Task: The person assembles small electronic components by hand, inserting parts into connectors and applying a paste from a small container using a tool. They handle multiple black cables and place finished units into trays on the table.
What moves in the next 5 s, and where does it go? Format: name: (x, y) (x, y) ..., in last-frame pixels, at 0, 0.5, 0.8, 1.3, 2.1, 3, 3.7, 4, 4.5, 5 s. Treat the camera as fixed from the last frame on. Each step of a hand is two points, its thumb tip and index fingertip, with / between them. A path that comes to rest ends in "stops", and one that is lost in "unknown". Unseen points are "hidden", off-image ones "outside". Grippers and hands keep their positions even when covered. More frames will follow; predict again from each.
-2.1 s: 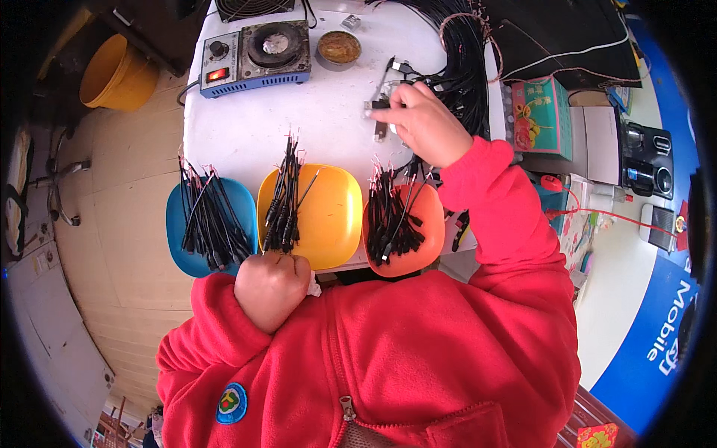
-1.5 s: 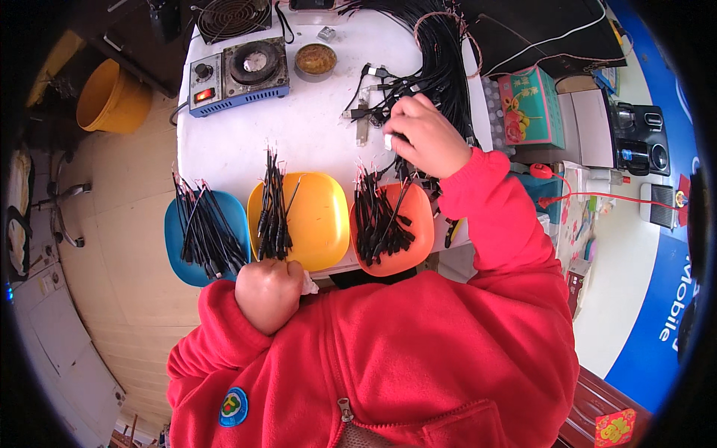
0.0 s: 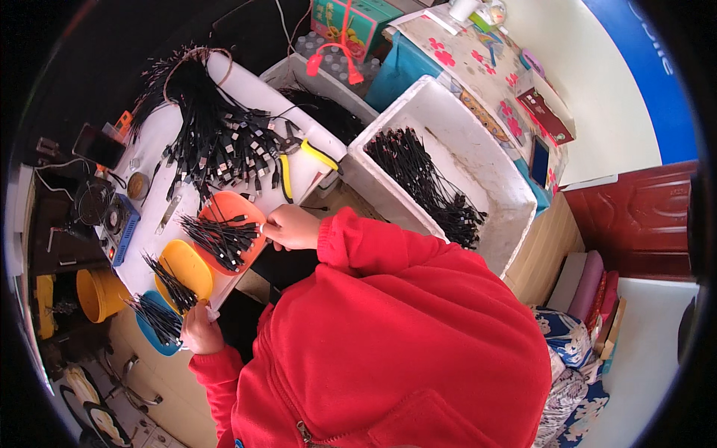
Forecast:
yellow tray of cables: (184, 276) (144, 290) (119, 326) (176, 303) (188, 282) (188, 281) (191, 282) (190, 282) (185, 284) (185, 279)
orange tray of cables: (232, 232) (280, 192) (283, 183) (252, 226) (234, 236) (227, 236) stops
blue tray of cables: (159, 323) (159, 323) (159, 323) (159, 323) (159, 323) (159, 323) (159, 323) (159, 323) (159, 323) (176, 315)
large bundle of black USB cables: (210, 125) (210, 125) (210, 125) (210, 125) (210, 125) (230, 119) (252, 91) (247, 104) (224, 118) (215, 121)
crumpled white tissue: (213, 315) (186, 341) (168, 373) (224, 343) (229, 312) (215, 330) (213, 332) (213, 331) (206, 340) (170, 357)
left hand: (207, 308)/(206, 303) (176, 333)/(172, 326) (155, 366)/(150, 358) (209, 342)/(208, 341) (218, 315)/(216, 318) (215, 318)/(203, 310) (212, 318)/(199, 312) (211, 316)/(199, 311) (203, 321)/(191, 319) (162, 347)/(166, 345)
right hand: (262, 229)/(275, 243) (332, 189)/(335, 204) (339, 177)/(341, 194) (302, 216)/(310, 229) (277, 229)/(289, 242) (210, 106)/(227, 79) (232, 77)/(237, 78) (224, 91)/(232, 74) (195, 113)/(193, 78) (157, 184)/(142, 172)

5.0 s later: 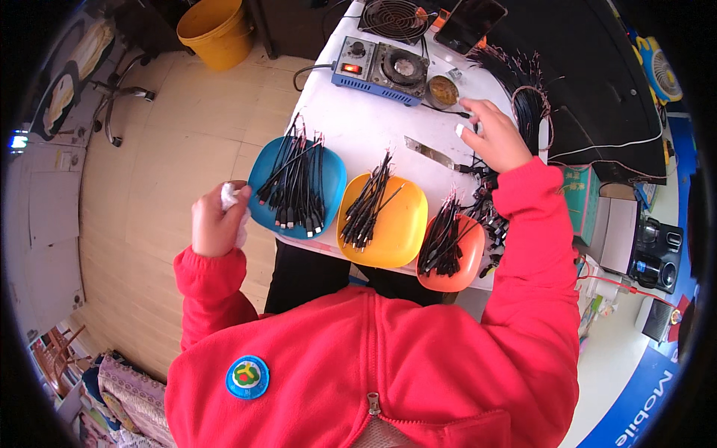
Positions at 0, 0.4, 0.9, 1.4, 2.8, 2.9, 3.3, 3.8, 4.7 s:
blue tray of cables: (296, 187) (264, 189) (281, 190) (279, 183) (298, 191) stops
crumpled white tissue: (234, 205) (213, 218) (229, 219) (233, 215) (415, 362) (418, 362) (399, 344) (420, 284) (517, 217)
left hand: (246, 189)/(244, 188) (216, 197)/(220, 204) (233, 196)/(236, 206) (238, 190)/(239, 196) (418, 339)/(417, 341) (420, 341)/(419, 341) (396, 329)/(400, 328) (375, 295)/(382, 279) (447, 229)/(457, 191)
right hand: (463, 130)/(464, 102) (478, 177)/(478, 158) (480, 216)/(481, 198) (470, 264)/(477, 263) (413, 353)/(423, 329) (419, 354)/(428, 338) (401, 344)/(406, 330) (425, 284)/(439, 263) (497, 244)/(489, 195)

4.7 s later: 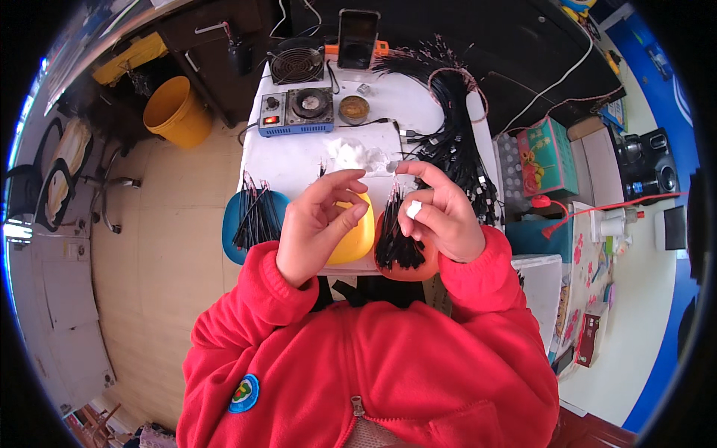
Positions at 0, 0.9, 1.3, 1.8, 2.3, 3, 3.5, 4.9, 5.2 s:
flat metal blade: (358, 164) (358, 164) (358, 164) (358, 164) (358, 164) (355, 164) (366, 147) hidden hidden
left hand: (360, 212)/(359, 179) (419, 179)/(427, 156) (398, 248)/(405, 235) (382, 249)/(384, 240) (358, 234)/(364, 226) (340, 238)/(347, 233) (339, 237)/(345, 230) (342, 233)/(347, 229) (332, 226)/(338, 216)
right hand: (411, 209)/(396, 173) (466, 236)/(463, 185) (421, 288)/(397, 249) (406, 286)/(384, 247) (431, 258)/(438, 218) (379, 168)/(382, 159) (386, 150)/(389, 142) (348, 129)/(365, 99) (363, 131)/(383, 99)

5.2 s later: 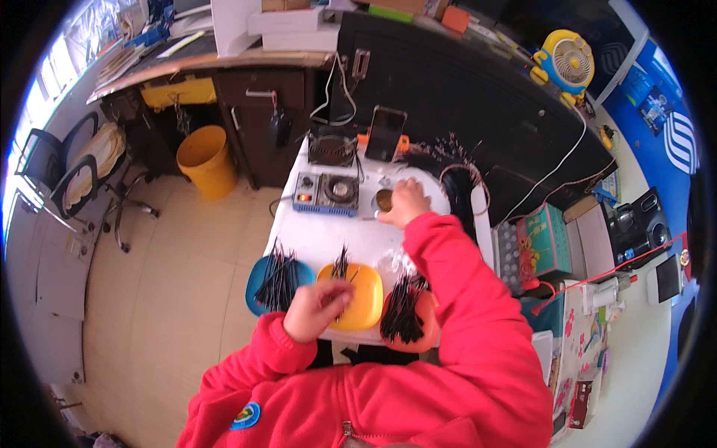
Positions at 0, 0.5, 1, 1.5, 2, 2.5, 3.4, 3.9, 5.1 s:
round tin of brown flux paste: (384, 200) (392, 328) (370, 330) (367, 336) (369, 339) (370, 343) (366, 339) (366, 341) hidden
flat metal blade: hidden hidden (443, 322) (422, 350) (420, 342) (400, 352) (412, 363) (401, 354) (404, 355)
left hand: (348, 297)/(353, 290) (363, 321)/(383, 304) (342, 337)/(360, 298) (346, 354)/(353, 292) (348, 356)/(356, 295) (340, 348)/(365, 305) (335, 345)/(361, 302) (332, 347)/(362, 304) unknown
right hand: (380, 219)/(400, 191) (387, 343)/(406, 302) (458, 333)/(469, 313) (445, 339)/(444, 334) (430, 338)/(433, 330) (412, 351)/(416, 349) (426, 360)/(433, 359) (422, 353)/(428, 350) (424, 347)/(425, 344)

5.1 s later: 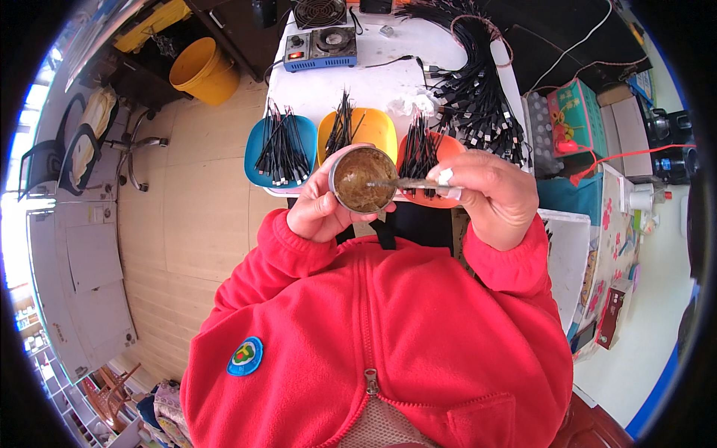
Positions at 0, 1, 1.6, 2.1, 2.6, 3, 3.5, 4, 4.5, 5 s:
flat metal blade: (412, 184) (399, 188) (407, 197) (406, 205) (398, 179) (419, 172) (418, 183) (400, 179) (411, 164) (423, 171)
right hand: (444, 184)/(444, 178) (437, 194)/(439, 187) (443, 209)/(443, 198) (444, 216)/(442, 204) (436, 181)/(434, 172) (451, 177)/(449, 170) (444, 183)/(445, 174) (437, 175)/(435, 167) (436, 171)/(436, 160) (447, 174)/(444, 160)

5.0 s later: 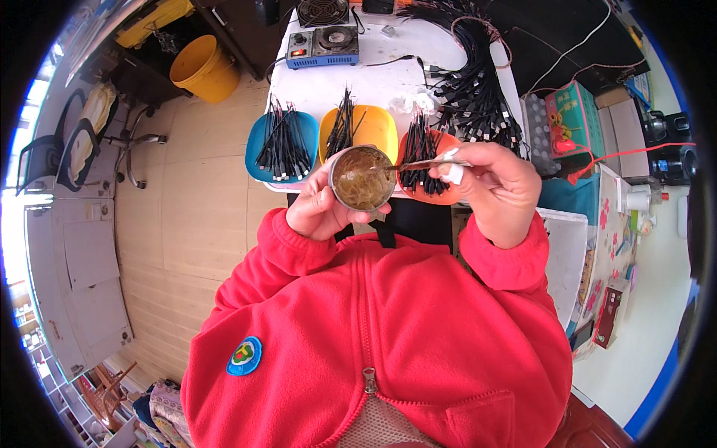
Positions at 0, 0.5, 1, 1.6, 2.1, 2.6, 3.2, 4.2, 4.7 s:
round tin of brown flux paste: (363, 178) (359, 176) (362, 177) (360, 181) (360, 183) (360, 186) (360, 185) (354, 174) (344, 182)
flat metal blade: (426, 165) (411, 184) (402, 199) (408, 216) (425, 205) (425, 211) (401, 199) (405, 213) (400, 179)
left hand: (323, 190)/(366, 148) (322, 189)/(360, 143) (323, 192)/(364, 145) (320, 191)/(358, 145) (323, 199)/(363, 147) (321, 201)/(363, 148) (321, 200)/(364, 148) (328, 202)/(347, 138) (356, 227)/(311, 152)
right hand: (448, 168)/(446, 154) (443, 191)/(444, 181) (445, 221)/(451, 212) (444, 226)/(445, 220) (453, 210)/(454, 202) (452, 212)/(452, 204) (448, 209)/(449, 201) (450, 231)/(446, 218) (443, 168)/(442, 170)

